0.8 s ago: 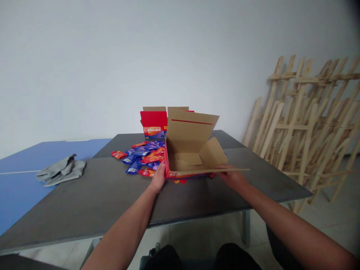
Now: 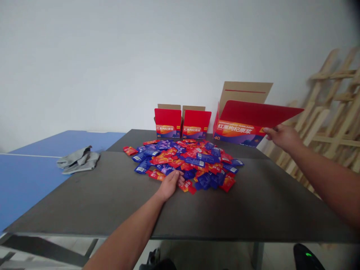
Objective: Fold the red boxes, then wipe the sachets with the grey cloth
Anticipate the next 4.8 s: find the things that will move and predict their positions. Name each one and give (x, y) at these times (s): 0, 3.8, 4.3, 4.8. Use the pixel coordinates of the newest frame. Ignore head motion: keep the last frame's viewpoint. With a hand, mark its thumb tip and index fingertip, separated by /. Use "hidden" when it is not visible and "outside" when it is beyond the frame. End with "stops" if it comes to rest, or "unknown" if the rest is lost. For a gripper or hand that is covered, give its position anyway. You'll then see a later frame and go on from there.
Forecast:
red cardboard box: (243, 120) hidden (220, 126) (220, 126)
left hand: (180, 171)/(183, 176) (181, 178)/(183, 189) (182, 176)/(183, 187) (182, 174)/(182, 184)

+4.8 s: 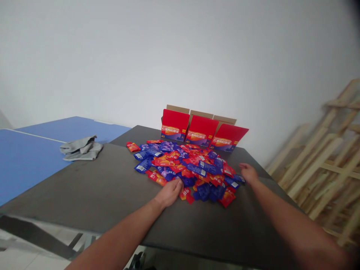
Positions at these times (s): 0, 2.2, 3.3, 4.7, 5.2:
grey cloth: (82, 149) (82, 149) (82, 149) (81, 149) (106, 158)
left hand: (183, 181)/(181, 191) (193, 209)/(196, 190) (190, 199)/(194, 187) (105, 160)/(99, 160) (131, 175)/(135, 168)

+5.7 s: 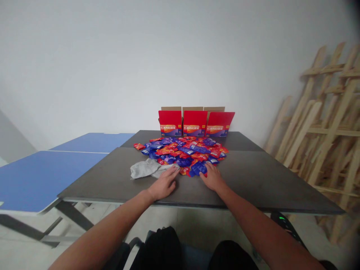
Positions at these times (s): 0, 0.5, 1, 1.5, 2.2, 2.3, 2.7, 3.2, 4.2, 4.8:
grey cloth: (151, 170) (163, 176) (177, 156) (190, 159) (195, 155) (198, 151) (190, 155) (240, 167) stops
bunch of red sachets: hidden hidden hidden hidden hidden hidden hidden hidden (206, 149) (192, 161)
left hand: (173, 184)/(181, 171) (157, 179)/(156, 166) (175, 148)/(175, 145) (191, 157)/(191, 152) (191, 161)/(193, 154) (191, 160)/(192, 152) (193, 165)/(196, 156) (189, 161)/(191, 157) (193, 159)/(192, 157) (196, 162)/(197, 158)

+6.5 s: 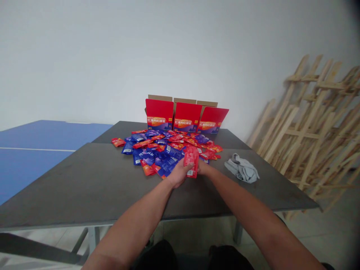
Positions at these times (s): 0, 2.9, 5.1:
left hand: (195, 163)/(194, 160) (185, 161)/(184, 155) (188, 158)/(187, 155)
right hand: (184, 164)/(184, 162) (188, 151)/(187, 149) (202, 162)/(200, 159)

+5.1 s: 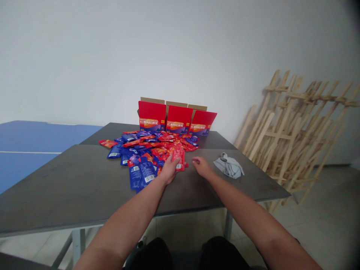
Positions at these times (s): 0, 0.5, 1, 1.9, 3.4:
grey cloth: (229, 166) (228, 164) (232, 165) (212, 171) (213, 169)
bunch of red sachets: (178, 158) (182, 162) (183, 162) (178, 160) (181, 166)
right hand: (194, 162)/(192, 159) (234, 154)/(233, 157) (234, 138)/(234, 146) (191, 166)/(188, 163) (196, 166)/(191, 156)

